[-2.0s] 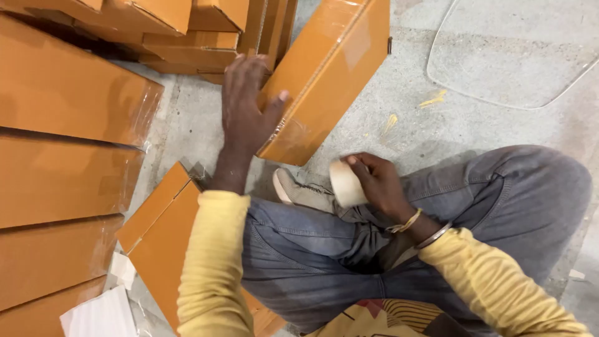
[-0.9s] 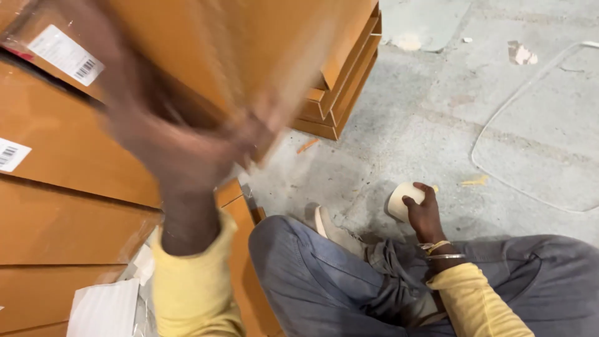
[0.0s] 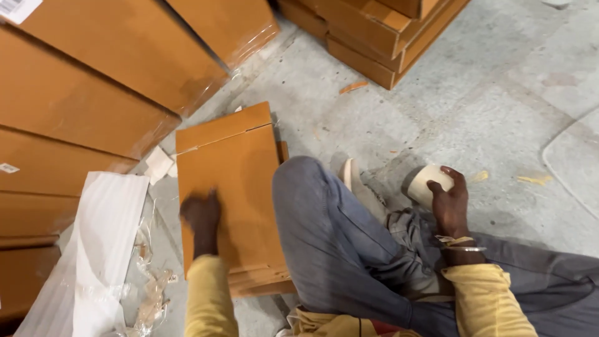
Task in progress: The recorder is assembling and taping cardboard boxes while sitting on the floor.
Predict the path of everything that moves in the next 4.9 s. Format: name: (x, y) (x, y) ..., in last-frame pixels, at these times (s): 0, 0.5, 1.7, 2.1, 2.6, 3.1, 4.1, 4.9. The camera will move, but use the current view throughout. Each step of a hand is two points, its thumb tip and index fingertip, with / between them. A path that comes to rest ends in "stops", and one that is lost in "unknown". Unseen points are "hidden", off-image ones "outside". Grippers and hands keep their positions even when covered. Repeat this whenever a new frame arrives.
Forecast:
roll of clear packing tape: (430, 185) (430, 184) (598, 171) outside outside outside outside outside
orange cardboard box: (234, 197) (237, 195) (535, 147) (487, 127) (507, 133) (489, 125) (507, 152) (485, 159)
left hand: (215, 190)/(191, 199) (200, 217)/(166, 228) (435, 127)/(450, 116) (423, 123)/(438, 98) (463, 134)/(476, 101) (464, 141)/(465, 132) (484, 179)/(480, 172) (381, 50)/(382, 41)
right hand: (430, 183)/(442, 169) (429, 182)/(441, 167) (546, 194)/(578, 159) (548, 159)/(573, 130) (589, 134)/outside (568, 140)/outside outside (583, 188)/outside

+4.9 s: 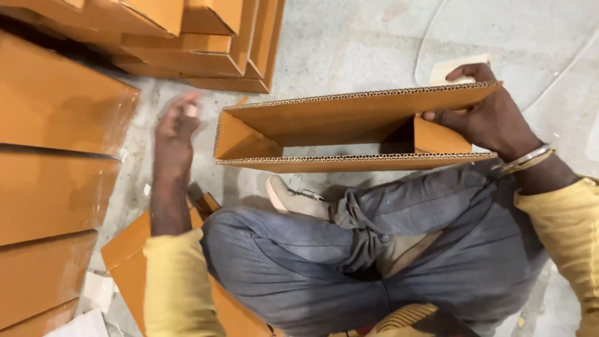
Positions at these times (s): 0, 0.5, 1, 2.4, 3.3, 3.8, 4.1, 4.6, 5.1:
roll of clear packing tape: (459, 75) (454, 74) (470, 69) (499, 86) (452, 77) (426, 72) (438, 81) (428, 67) (448, 50)
orange cardboard box: (354, 129) (359, 135) (365, 131) (368, 136) (381, 141) (371, 145) (383, 151) (401, 135) (363, 135)
left hand: (190, 103)/(190, 90) (274, 156)/(268, 136) (236, 134)/(232, 125) (245, 155)/(265, 150) (299, 142)/(291, 135) (288, 148)/(280, 141) (284, 196)/(272, 130) (330, 205)/(337, 110) (357, 176)/(347, 113)
right hand: (429, 117)/(455, 79) (430, 118)/(451, 77) (427, 118)/(450, 79) (462, 122)/(496, 70) (440, 94)/(452, 58) (411, 113)/(400, 83) (424, 122)/(421, 99) (408, 118)/(402, 95) (449, 57)/(456, 37)

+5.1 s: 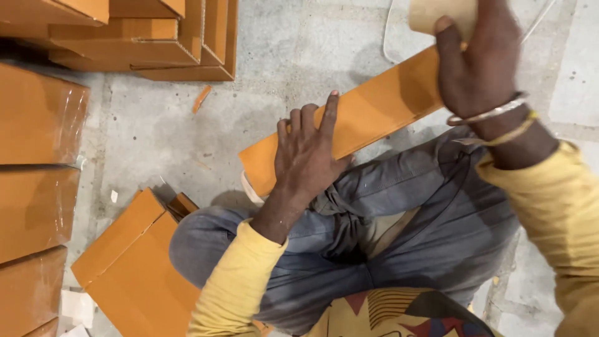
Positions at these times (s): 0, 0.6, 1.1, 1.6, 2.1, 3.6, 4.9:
roll of clear packing tape: (442, 14) (406, 0) (414, 35) (453, 115) (441, 123) (378, 98) (371, 26)
orange cardboard box: (356, 117) (382, 91) (399, 79) (399, 79) (387, 84) (318, 95) (334, 98)
left hand: (350, 160)/(335, 94) outside outside (368, 12)/(361, 8) (377, 53)/(365, 52) (352, 53)/(318, 40) (351, 114)/(337, 74)
right hand: (443, 22)/outside (392, 47)/(388, 22) outside (466, 111)/(457, 76) (440, 97)/(464, 86) (377, 70)/(384, 64) outside

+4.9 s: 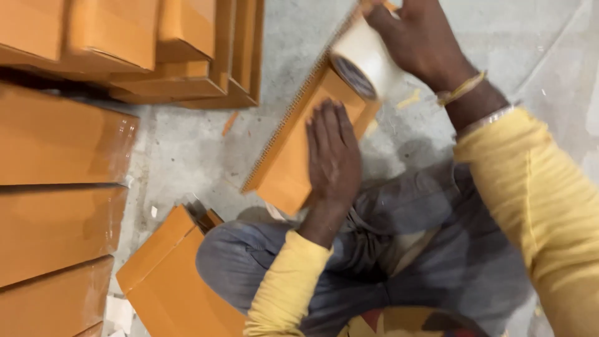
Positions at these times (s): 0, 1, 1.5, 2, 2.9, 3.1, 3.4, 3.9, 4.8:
roll of clear packing tape: (365, 58) (377, 100) (377, 97) (378, 108) (391, 135) (399, 137) (412, 150) (338, 4) (347, 19)
orange cardboard box: (314, 126) (323, 102) (324, 100) (327, 98) (316, 92) (309, 93) (311, 92) (302, 105) (307, 108)
left hand: (352, 136)/(336, 100) (359, 120)/(336, 40) (341, 115)/(309, 51) (384, 82)/(366, 36) (390, 96)/(389, 94) (385, 90)/(384, 90) (383, 97)/(381, 97) (385, 99)/(383, 76) (304, 146)/(272, 83)
right hand: (368, 10)/(374, 4) (386, 71)/(391, 53) (388, 74)/(399, 48) (375, 76)/(388, 53) (390, 104)/(394, 83) (393, 106)/(386, 115) (404, 123)/(402, 128) (313, 47)/(314, 44) outside

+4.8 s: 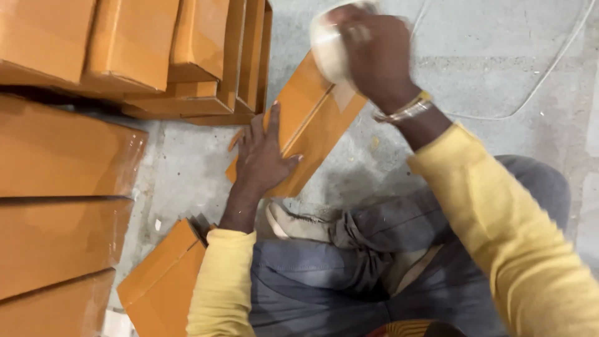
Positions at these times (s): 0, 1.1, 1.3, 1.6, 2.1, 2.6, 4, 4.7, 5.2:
roll of clear packing tape: (339, 42) (304, 197) (320, 206) (302, 173) (306, 174) (316, 166) (333, 228) (336, 165) (348, 163)
orange cardboard box: (304, 122) (292, 118) (292, 118) (292, 118) (282, 111) (305, 96) (289, 108) (290, 96) hidden
left hand: (302, 158)/(272, 99) (287, 165)/(289, 157) (237, 124)/(241, 124) (257, 112)/(254, 113) (268, 118)/(285, 125) (279, 125)/(272, 111) (319, 146)/(332, 122) (301, 161)/(264, 103) outside
right hand: (346, 24)/(339, 21) (311, 190)/(303, 156) (316, 192)/(312, 160) (291, 149)/(292, 140) (307, 156)/(310, 153) (306, 148)/(310, 139) (324, 206)/(321, 205) (338, 162)/(342, 145) (350, 160)/(357, 144)

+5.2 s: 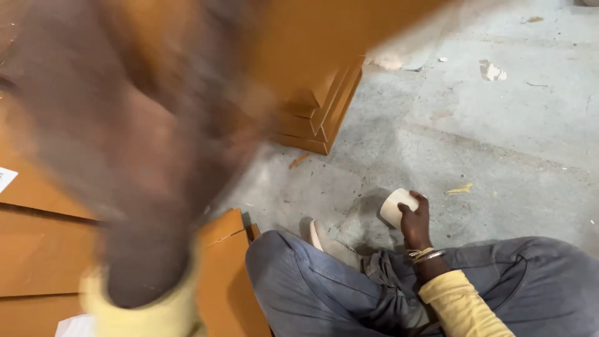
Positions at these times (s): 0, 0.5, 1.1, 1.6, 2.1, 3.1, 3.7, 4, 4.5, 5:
roll of clear packing tape: (398, 208) (398, 208) (397, 213) (393, 213) (430, 193) (589, 115) (553, 159) (539, 163) (532, 148) (451, 113)
orange cardboard box: (225, 276) (225, 276) (222, 301) (230, 278) (275, 259) (453, 186) (437, 193) (435, 196) (423, 194) (404, 182)
left hand: (243, 103)/(216, 25) (170, 97)/(140, 75) outside (206, 303)/(179, 329) unknown
right hand: (401, 206)/(411, 194) (401, 208)/(410, 195) (398, 211)/(407, 196) (393, 210)/(401, 196) (432, 194)/(440, 180) (548, 134)/(562, 112) (517, 180)/(536, 146) (511, 183)/(523, 152) (505, 195)/(501, 155) (433, 158)/(434, 133)

